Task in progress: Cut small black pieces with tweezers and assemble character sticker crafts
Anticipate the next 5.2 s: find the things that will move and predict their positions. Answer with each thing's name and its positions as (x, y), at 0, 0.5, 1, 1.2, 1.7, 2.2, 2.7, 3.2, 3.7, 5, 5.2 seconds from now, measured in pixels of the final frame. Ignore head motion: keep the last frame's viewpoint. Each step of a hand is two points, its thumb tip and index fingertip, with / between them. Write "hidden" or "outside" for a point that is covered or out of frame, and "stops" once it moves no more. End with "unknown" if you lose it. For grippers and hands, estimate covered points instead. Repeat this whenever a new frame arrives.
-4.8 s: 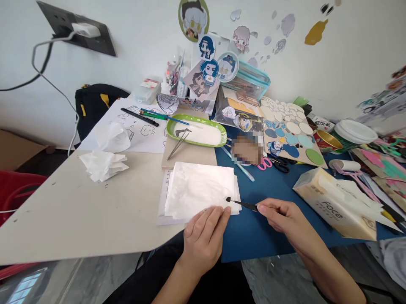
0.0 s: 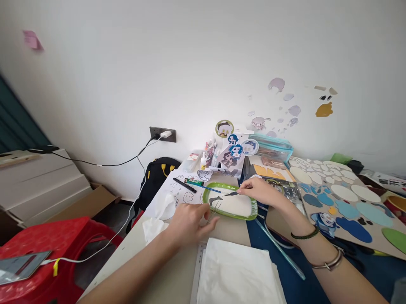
black tweezers: (233, 193) (231, 197) (232, 197) (232, 196) (243, 206) (239, 211) (250, 204) (262, 203) (256, 207) stops
silver tweezers: (211, 211) (216, 211) (215, 210) (215, 209) (213, 202) (211, 200) (210, 196) (211, 196) (213, 196) (213, 203) (217, 202)
long black paper cutout: (215, 200) (215, 200) (215, 200) (215, 200) (225, 200) (232, 202) stops
left hand: (215, 216)/(206, 220) (210, 217)/(207, 221) (210, 214)/(207, 218) (210, 215)/(205, 219) (209, 208)/(202, 216) (207, 205)/(204, 210) (206, 202)/(203, 204) (206, 202)/(203, 204) (206, 203)/(204, 205) (210, 202)/(205, 207) (215, 199)/(211, 203)
right hand: (238, 192)/(239, 197) (235, 194)/(237, 201) (236, 195)/(238, 202) (237, 194)/(238, 199) (255, 210)/(250, 209) (251, 215)/(246, 216) (256, 204)/(255, 208) (263, 202)/(262, 207) (259, 205)/(257, 208) (261, 202)/(259, 208) (258, 201)/(258, 209)

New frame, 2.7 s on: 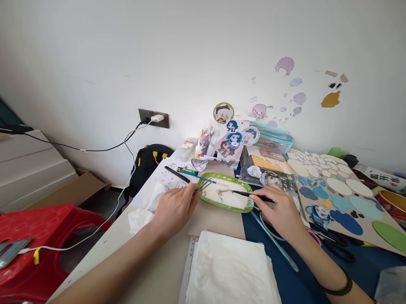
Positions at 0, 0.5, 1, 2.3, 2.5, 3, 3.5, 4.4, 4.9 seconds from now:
black tweezers: (247, 195) (259, 194) (253, 198) (255, 196) (253, 195) (248, 194) (262, 188) (261, 191) (266, 186)
silver tweezers: (204, 186) (205, 185) (207, 186) (207, 193) (212, 191) (215, 191) (210, 186) (204, 181) (223, 149)
long black paper cutout: (223, 193) (223, 193) (223, 193) (223, 193) (223, 193) (223, 193) (224, 191) (219, 183) (233, 154)
left hand: (199, 192)/(196, 194) (199, 192)/(195, 194) (199, 193)/(196, 195) (203, 192)/(198, 197) (209, 189)/(205, 193) (214, 187)/(210, 192) (205, 184)/(204, 189) (196, 184)/(196, 187) (219, 147)/(214, 158)
right hand: (254, 195)/(252, 200) (261, 193)/(259, 198) (256, 196)/(254, 199) (259, 193)/(256, 199) (256, 192)/(254, 199) (252, 191)/(250, 199) (265, 189)/(263, 195) (266, 191)/(265, 198) (269, 187)/(266, 193)

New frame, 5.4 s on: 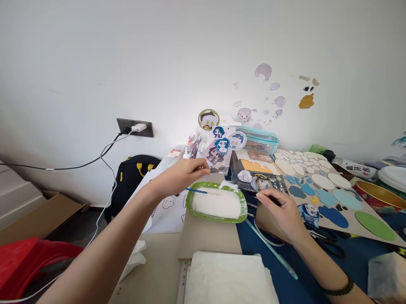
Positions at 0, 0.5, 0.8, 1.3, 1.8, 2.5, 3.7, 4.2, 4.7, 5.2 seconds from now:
black tweezers: (256, 193) (251, 200) (250, 201) (249, 202) (249, 203) (249, 203) (252, 197) stops
silver tweezers: (214, 170) (225, 188) (225, 191) (225, 192) (226, 196) (223, 191) (225, 187) (226, 188) stops
long black paper cutout: (223, 181) (221, 191) (221, 194) (221, 196) (223, 199) (220, 196) (228, 195) (228, 196) (228, 198) (227, 199)
left hand: (209, 169)/(204, 178) (219, 181)/(217, 188) (219, 184)/(217, 190) (218, 186)/(215, 193) (218, 190)/(215, 197) (213, 184)/(212, 193) (221, 181)/(217, 189) (221, 182)/(218, 191) (223, 186)/(219, 194) (222, 186)/(220, 194)
right hand: (258, 195)/(258, 201) (256, 201)/(255, 204) (255, 202)/(254, 205) (255, 203)/(254, 205) (253, 203)/(254, 207) (253, 203)/(253, 208) (256, 199)/(254, 202) stops

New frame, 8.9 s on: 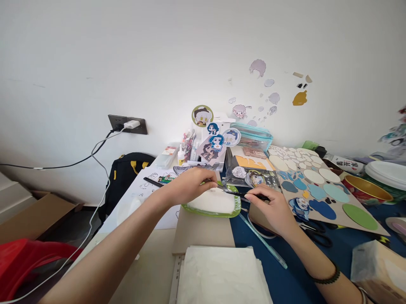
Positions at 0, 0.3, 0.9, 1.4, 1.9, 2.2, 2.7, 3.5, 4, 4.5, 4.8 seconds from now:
black tweezers: (245, 195) (244, 195) (242, 198) (244, 196) (247, 192) (247, 193) (242, 196) (245, 194) (243, 198) (255, 196) (259, 197)
long black paper cutout: (225, 191) (225, 191) (221, 194) (222, 192) (225, 187) (224, 187) (225, 193) (226, 189) (224, 189) (218, 188) (217, 188)
left hand: (216, 183)/(214, 190) (216, 182)/(214, 190) (213, 185)/(208, 195) (214, 181)/(212, 190) (214, 178)/(211, 187) (213, 178)/(211, 188) (217, 183)/(214, 192) (214, 181)/(213, 189) (213, 179)/(211, 188) (209, 179)/(206, 189) (209, 179)/(205, 189)
right hand: (247, 194)/(246, 200) (247, 195)/(246, 200) (246, 197)/(245, 202) (247, 195)/(246, 200) (250, 192)/(249, 198) (249, 194)/(248, 198) (246, 195)/(245, 200) (248, 194)/(247, 199) (245, 197)/(245, 202) (256, 197)/(255, 201) (263, 196)/(261, 199)

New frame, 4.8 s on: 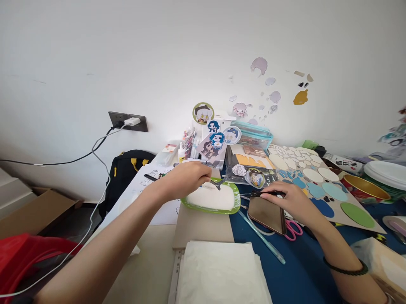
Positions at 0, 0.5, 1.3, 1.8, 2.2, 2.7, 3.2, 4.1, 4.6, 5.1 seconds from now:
black tweezers: (259, 194) (258, 189) (251, 193) (252, 189) (252, 190) (252, 190) (253, 191) (253, 193) stops
silver tweezers: (214, 181) (216, 176) (225, 181) (214, 165) (220, 174) (222, 180) (223, 181) (226, 184) stops
long black paper cutout: (218, 185) (223, 181) (234, 189) (231, 181) (231, 184) (231, 186) (229, 187) (230, 192) stops
left hand: (209, 176)/(206, 186) (211, 172)/(206, 181) (212, 180)/(220, 184) (209, 165)/(208, 166) (216, 172)/(210, 180) (219, 176)/(213, 184) (220, 177)/(215, 185) (225, 181)/(218, 190) stops
right hand: (263, 193)/(261, 196) (259, 189)/(257, 194) (257, 191)/(260, 203) (254, 189)/(253, 195) (255, 190)/(253, 194) (254, 191)/(252, 195) (255, 191)/(253, 195) (255, 192)/(253, 197) stops

